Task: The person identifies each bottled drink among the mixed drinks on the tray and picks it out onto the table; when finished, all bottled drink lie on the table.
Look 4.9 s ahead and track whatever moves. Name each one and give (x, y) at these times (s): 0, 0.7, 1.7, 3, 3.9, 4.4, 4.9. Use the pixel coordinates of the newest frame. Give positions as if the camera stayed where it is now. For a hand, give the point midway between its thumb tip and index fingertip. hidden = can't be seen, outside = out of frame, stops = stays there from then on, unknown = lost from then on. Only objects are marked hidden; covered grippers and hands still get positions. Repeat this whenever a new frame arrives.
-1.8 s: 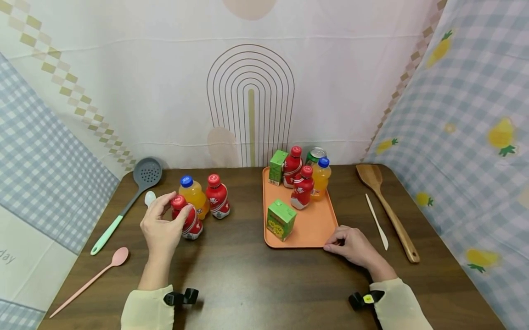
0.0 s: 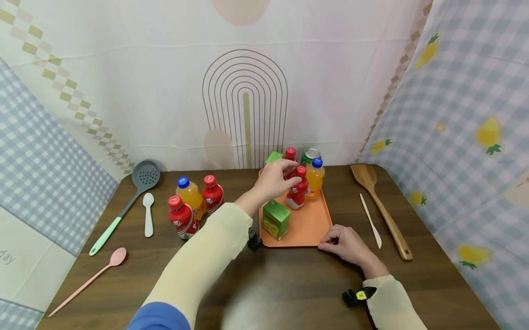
red drink bottle: (298, 189) (297, 189) (291, 191) (282, 180) (227, 218) (222, 236) (221, 237)
left hand: (301, 171) (307, 170) (299, 173) (287, 163) (231, 199) (225, 218) (225, 217)

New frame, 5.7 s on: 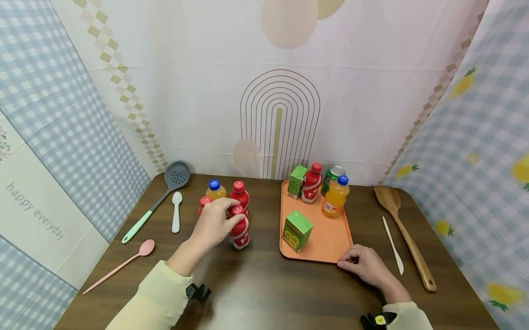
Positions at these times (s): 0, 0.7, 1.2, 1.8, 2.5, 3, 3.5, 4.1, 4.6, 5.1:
red drink bottle: (239, 229) (235, 223) (234, 221) (234, 222) (235, 222) (235, 222) (235, 222) (230, 213) stops
left hand: (245, 210) (239, 204) (237, 203) (237, 203) (237, 204) (237, 204) (237, 203) (257, 188) (299, 173) (321, 167)

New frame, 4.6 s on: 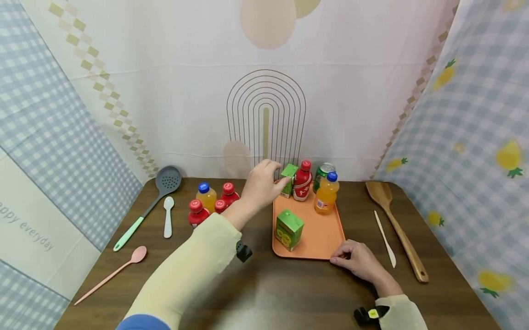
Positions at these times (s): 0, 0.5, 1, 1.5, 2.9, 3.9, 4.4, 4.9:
red drink bottle: (303, 182) (303, 182) (302, 183) (301, 183) (296, 194) (294, 196) (287, 189) (271, 193)
left hand: (287, 172) (310, 165) (312, 165) (311, 166) (306, 178) (303, 181) (295, 172) (278, 173)

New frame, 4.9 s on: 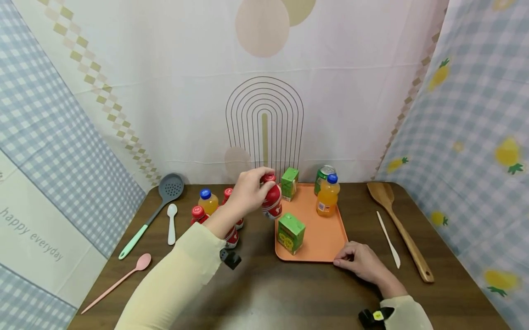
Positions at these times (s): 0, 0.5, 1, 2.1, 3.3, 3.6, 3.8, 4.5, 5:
red drink bottle: (271, 197) (245, 227) (212, 247) (199, 248) stops
left hand: (277, 176) (249, 204) (212, 228) (197, 230) (197, 230) (198, 228) (201, 221) (266, 199) (315, 187)

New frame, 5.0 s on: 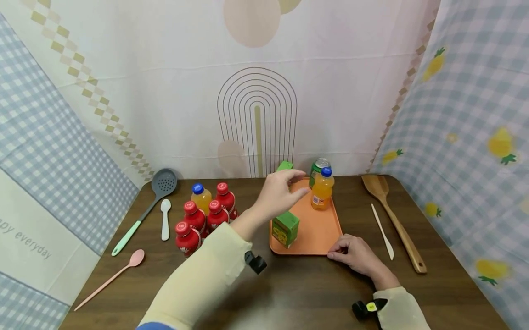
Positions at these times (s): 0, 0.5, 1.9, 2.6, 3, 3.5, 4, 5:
orange drink bottle with blue cap: (322, 189) (322, 189) (321, 194) (321, 199) (322, 200) (321, 210) (319, 223) (315, 227)
left hand: (309, 182) (331, 173) (334, 175) (335, 181) (335, 183) (335, 192) (332, 205) (331, 212)

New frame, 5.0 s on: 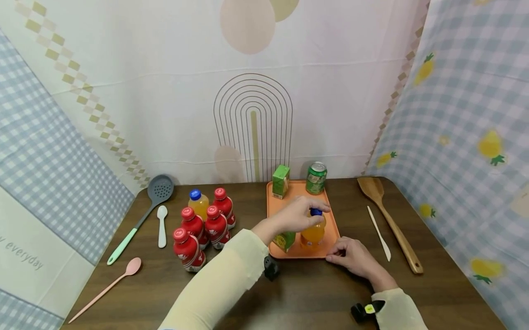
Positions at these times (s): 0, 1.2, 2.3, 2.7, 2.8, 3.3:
orange drink bottle with blue cap: (313, 229) (314, 234) (245, 254) (234, 254) (231, 253) (220, 253)
left hand: (329, 214) (325, 216) (253, 237) (238, 238) (236, 238) (223, 240)

